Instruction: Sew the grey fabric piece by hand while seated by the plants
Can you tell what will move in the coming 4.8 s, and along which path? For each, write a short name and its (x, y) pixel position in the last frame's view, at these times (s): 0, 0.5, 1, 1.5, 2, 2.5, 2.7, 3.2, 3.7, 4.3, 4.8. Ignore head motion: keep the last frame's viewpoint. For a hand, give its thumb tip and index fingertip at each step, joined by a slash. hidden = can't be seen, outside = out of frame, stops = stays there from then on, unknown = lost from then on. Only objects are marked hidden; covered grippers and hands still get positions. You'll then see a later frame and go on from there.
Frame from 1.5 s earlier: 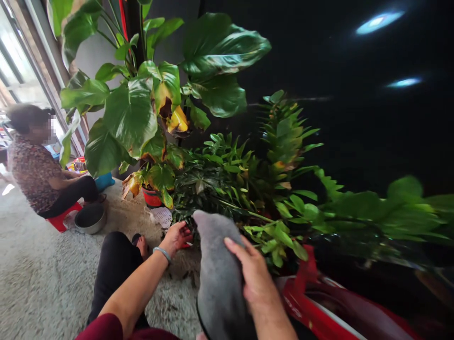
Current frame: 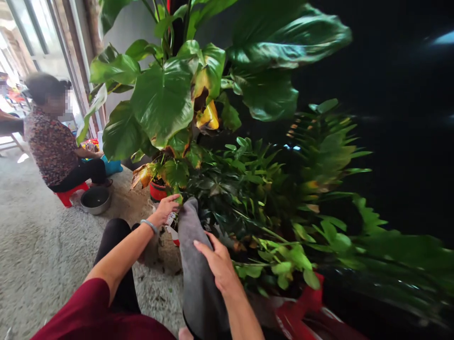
grey cloth: hidden (186, 254) (174, 240) (183, 247) (188, 245) (195, 259) (214, 265) (222, 275) (219, 274) (248, 252) (243, 261)
left hand: (179, 206)/(180, 197) (162, 212)/(163, 199) (165, 211)/(167, 201) (169, 212)/(170, 202) (179, 215)/(177, 202) (193, 218)/(192, 217) (192, 219)/(191, 221) (192, 219)/(191, 221) unknown

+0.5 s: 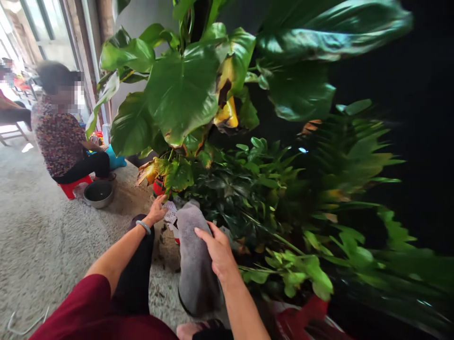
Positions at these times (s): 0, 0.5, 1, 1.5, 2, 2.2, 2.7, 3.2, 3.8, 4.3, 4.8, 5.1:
grey cloth: (195, 257) (182, 242) (191, 249) (197, 248) (203, 263) (227, 273) (234, 284) (231, 282) (263, 260) (256, 269) (226, 271) (208, 272)
left hand: (167, 209)/(169, 196) (171, 209)/(172, 199) (174, 210)/(175, 200) (185, 214)/(183, 200) (200, 218)/(199, 217) (199, 219)/(197, 221) (199, 219)/(197, 221) unknown
right hand: (198, 223)/(199, 217) (180, 212)/(181, 207) (188, 215)/(189, 209) (198, 220)/(200, 215) (204, 233)/(206, 228) (225, 240)/(226, 231) (237, 253)/(236, 243) (236, 256)/(240, 245) (278, 253)/(280, 246) (276, 254)/(279, 252) unknown

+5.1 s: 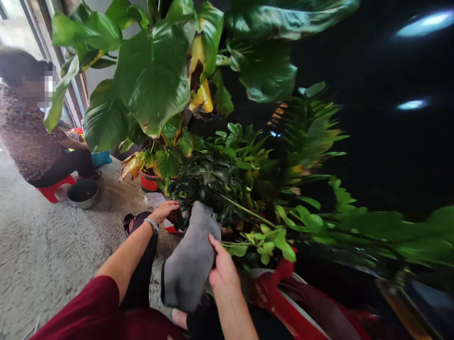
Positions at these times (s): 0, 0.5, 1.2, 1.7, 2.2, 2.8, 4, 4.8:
grey cloth: (193, 257) (197, 250) (200, 220) (201, 238) (202, 248) (227, 230) (221, 221) (205, 214)
left hand: (181, 208)/(181, 209) (179, 205)/(178, 201) (174, 194)/(173, 197) (176, 197)/(173, 199) (180, 202)/(178, 203) (185, 205)/(179, 207) unknown
right hand: (211, 231)/(209, 233) (214, 231)/(215, 231) (202, 204)/(207, 194) (198, 210)/(201, 201) (200, 225)/(203, 214) (231, 221)/(238, 212) (225, 224)/(228, 222) (207, 208)/(212, 198)

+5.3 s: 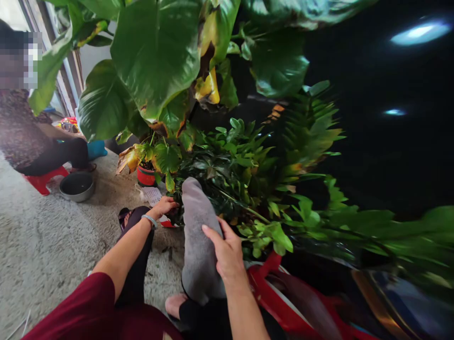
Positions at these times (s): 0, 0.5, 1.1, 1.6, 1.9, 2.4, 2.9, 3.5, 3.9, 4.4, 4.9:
grey cloth: (200, 242) (216, 248) (222, 251) (208, 246) (199, 234) (188, 219) (185, 212) (183, 247) (183, 203) (197, 223) (209, 253)
right hand: (203, 226)/(205, 218) (224, 232)/(229, 225) (239, 237)/(244, 236) (216, 233)/(219, 227) unknown

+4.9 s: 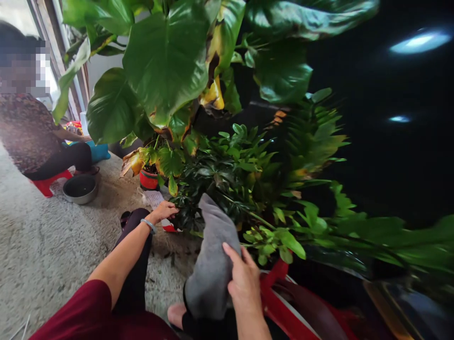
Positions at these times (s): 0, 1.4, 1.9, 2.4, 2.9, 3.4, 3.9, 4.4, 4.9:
grey cloth: (214, 258) (196, 274) (205, 247) (217, 239) (211, 234) (213, 226) (207, 233) (202, 244) (192, 253)
right hand: (222, 243)/(226, 242) (206, 249)/(207, 245) (218, 234)/(218, 230) (232, 233)/(236, 233) (229, 227)/(230, 223) (222, 224)/(225, 221) (218, 225)/(221, 223) (209, 232)/(213, 229) (201, 240)/(203, 236)

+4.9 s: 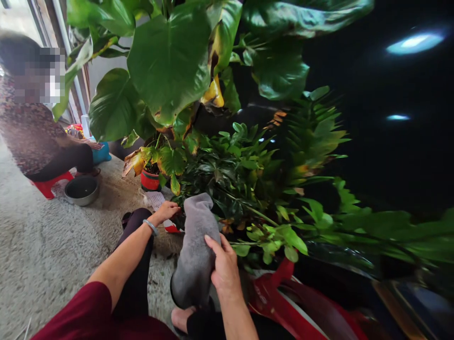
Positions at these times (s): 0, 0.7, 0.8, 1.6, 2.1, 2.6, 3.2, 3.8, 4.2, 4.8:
grey cloth: (196, 251) (194, 243) (188, 263) (198, 267) (192, 270) (201, 266) (204, 262) (211, 245) (204, 272) (203, 268)
left hand: (180, 210)/(180, 216) (177, 213)/(180, 217) (176, 213)/(179, 218) (177, 212)/(180, 215) (179, 202)/(182, 205) (176, 194)/(184, 199) (183, 199)/(189, 207) (191, 215)/(192, 216) (191, 217)/(192, 217) (189, 211)/(192, 215)
right hand: (204, 237)/(207, 234) (203, 235)/(204, 232) (192, 242)/(194, 238) (208, 242)/(210, 239) (199, 240)/(200, 237) (207, 243)/(207, 239) (207, 238)/(205, 235) (219, 233)/(219, 229) (210, 252)/(210, 249) (209, 246)/(208, 243)

